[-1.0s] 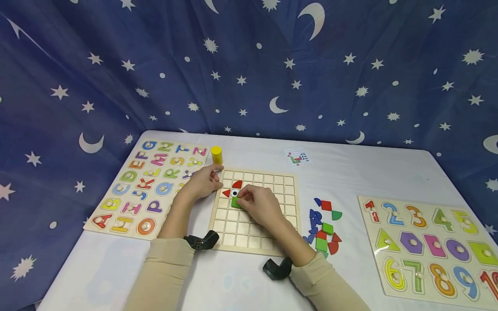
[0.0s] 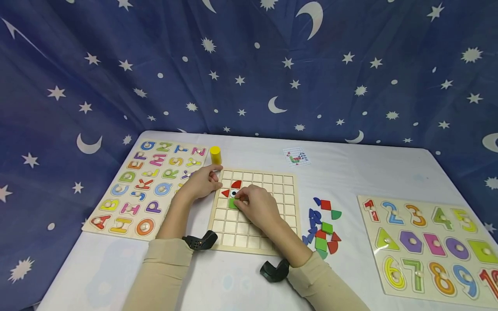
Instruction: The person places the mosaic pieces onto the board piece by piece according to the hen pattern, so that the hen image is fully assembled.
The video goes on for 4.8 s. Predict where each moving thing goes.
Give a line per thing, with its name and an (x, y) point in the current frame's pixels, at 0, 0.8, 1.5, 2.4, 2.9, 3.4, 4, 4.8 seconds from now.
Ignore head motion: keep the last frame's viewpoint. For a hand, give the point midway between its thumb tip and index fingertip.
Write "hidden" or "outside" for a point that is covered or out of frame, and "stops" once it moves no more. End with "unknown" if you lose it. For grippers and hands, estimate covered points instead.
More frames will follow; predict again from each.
right hand: (234, 201) (233, 204) (234, 204) (258, 183) (293, 166) (308, 189) (324, 228) (327, 230)

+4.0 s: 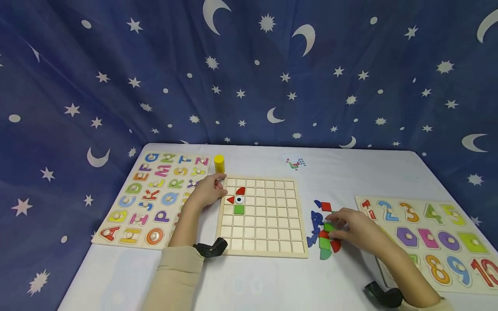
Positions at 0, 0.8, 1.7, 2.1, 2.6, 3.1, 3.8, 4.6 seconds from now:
light green square tile: (329, 227) (331, 226) (265, 222) (242, 213) (240, 216) stops
right hand: (325, 228) (328, 230) (264, 223) (240, 214) (239, 217) stops

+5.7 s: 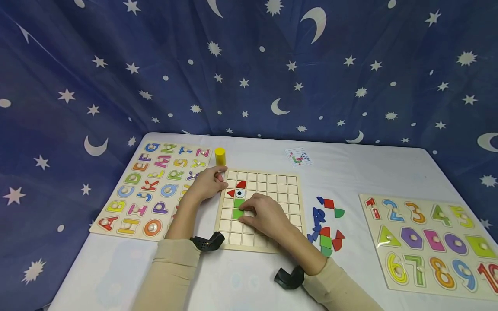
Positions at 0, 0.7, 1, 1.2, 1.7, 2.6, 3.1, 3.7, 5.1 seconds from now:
dark green quarter-circle tile: (339, 213) (339, 213) (339, 213) (339, 213) (339, 213) (339, 212) (340, 210) (340, 208) (329, 190)
right hand: (238, 214) (239, 214) (245, 210) (259, 199) (313, 193) (336, 210) (337, 212) (338, 209) (325, 190)

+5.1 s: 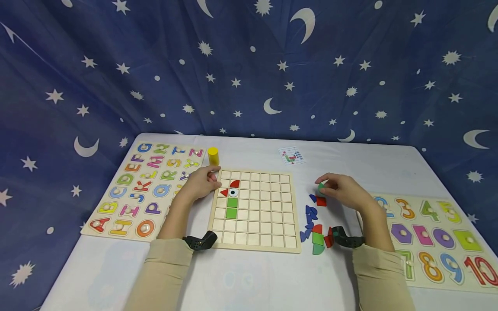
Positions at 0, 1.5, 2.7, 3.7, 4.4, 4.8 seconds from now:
dark green quarter-circle tile: (321, 187) (275, 196) (232, 222) (230, 224) stops
right hand: (317, 188) (274, 196) (233, 219) (231, 221) stops

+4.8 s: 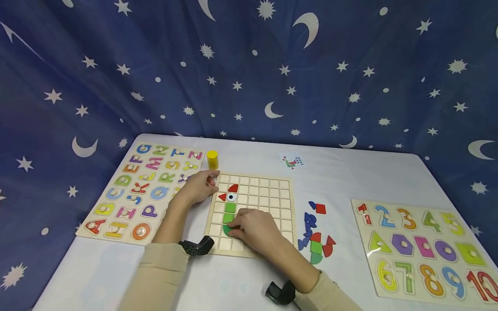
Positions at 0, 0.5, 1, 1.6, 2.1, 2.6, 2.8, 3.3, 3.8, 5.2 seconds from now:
light green square tile: (316, 247) (316, 247) (316, 247) (316, 247) (316, 246) (316, 246) (315, 246) (315, 246) (314, 242) (257, 227)
right hand: (227, 229) (227, 230) (233, 230) (288, 229) (313, 245) (314, 247) (313, 247) (313, 248) (312, 244) (257, 223)

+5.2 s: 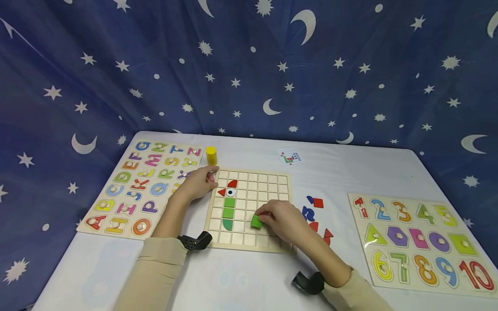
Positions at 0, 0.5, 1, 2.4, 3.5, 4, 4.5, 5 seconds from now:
light green square tile: (256, 222) (243, 223) (239, 224) stops
right hand: (256, 217) (243, 219) (239, 219) (238, 227) (238, 226) (241, 222) (284, 220) (308, 252)

